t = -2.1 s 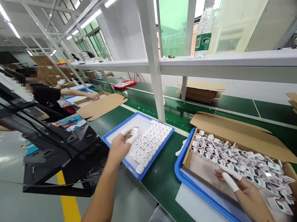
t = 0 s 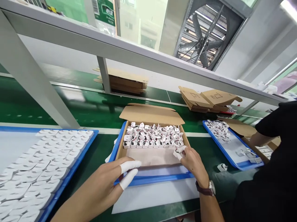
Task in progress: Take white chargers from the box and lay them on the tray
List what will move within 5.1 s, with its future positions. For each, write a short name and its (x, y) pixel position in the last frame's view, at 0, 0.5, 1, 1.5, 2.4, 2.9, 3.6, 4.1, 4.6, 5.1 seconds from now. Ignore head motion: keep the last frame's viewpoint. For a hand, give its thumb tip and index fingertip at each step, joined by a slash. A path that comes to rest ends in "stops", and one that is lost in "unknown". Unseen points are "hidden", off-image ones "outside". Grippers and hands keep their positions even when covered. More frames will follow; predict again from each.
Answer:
white charger: (180, 150) (151, 149) (149, 150) (147, 152) (148, 150) (150, 150) stops
left hand: (135, 172)/(140, 165) (152, 150)/(156, 144) (150, 151)/(154, 145) (148, 151)/(151, 148) (149, 152)/(150, 145) (150, 155)/(151, 146) (149, 151)/(150, 146) (150, 152)/(153, 146) (148, 153)/(152, 147) (148, 156)/(153, 149)
right hand: (177, 152)/(179, 154) (157, 155)/(156, 141) (156, 150)/(154, 147) (156, 158)/(149, 152) (155, 154)/(152, 146) (155, 157)/(152, 148) (155, 157)/(152, 151) (153, 156)/(149, 149) stops

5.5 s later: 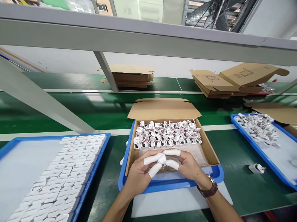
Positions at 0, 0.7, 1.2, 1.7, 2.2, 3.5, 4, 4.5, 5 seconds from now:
white charger: (162, 159) (162, 159) (162, 158) (163, 160) (159, 158) (36, 158) (36, 155) hidden hidden
left hand: (160, 164)/(166, 156) (160, 163)/(166, 156) (159, 164)/(166, 157) (163, 166)/(168, 152) (162, 163)/(161, 149) (40, 152)/(40, 150) (38, 146)/(38, 144) (105, 177)/(107, 164) (159, 166)/(164, 163)
right hand: (166, 163)/(162, 153) (165, 163)/(161, 152) (164, 164)/(161, 150) (164, 160)/(162, 145) (168, 152)/(162, 147) unknown

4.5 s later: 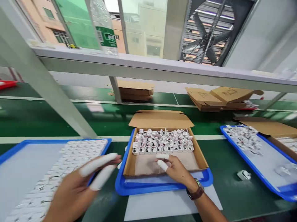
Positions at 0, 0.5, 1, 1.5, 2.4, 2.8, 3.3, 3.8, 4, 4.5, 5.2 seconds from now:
white charger: (191, 147) (191, 147) (193, 144) (192, 144) (149, 155) (148, 154) (150, 152) (146, 153) stops
left hand: (110, 168)/(112, 158) (153, 166)/(159, 166) (155, 166)/(160, 168) (154, 168)/(160, 167) (155, 161)/(156, 148) (155, 160)/(157, 150) (152, 159)/(157, 152) (153, 159)/(156, 154) (154, 159)/(154, 151) stops
right hand: (158, 162)/(155, 157) (197, 150)/(191, 146) (192, 150)/(191, 150) (194, 152)/(190, 148) (161, 162)/(157, 153) (158, 164)/(155, 158) (163, 161)/(158, 153) (158, 164)/(155, 155) (161, 162)/(155, 154) (159, 163)/(158, 156) (160, 160)/(161, 153)

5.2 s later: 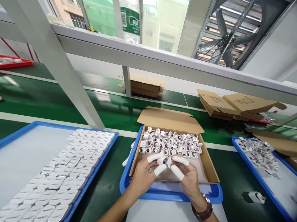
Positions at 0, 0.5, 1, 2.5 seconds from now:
left hand: (166, 167)/(164, 157) (165, 166)/(164, 157) (166, 167)/(165, 157) (165, 171)/(171, 164)
right hand: (172, 167)/(174, 160) (171, 169)/(173, 160) (172, 169)/(171, 163) (169, 173)/(167, 161)

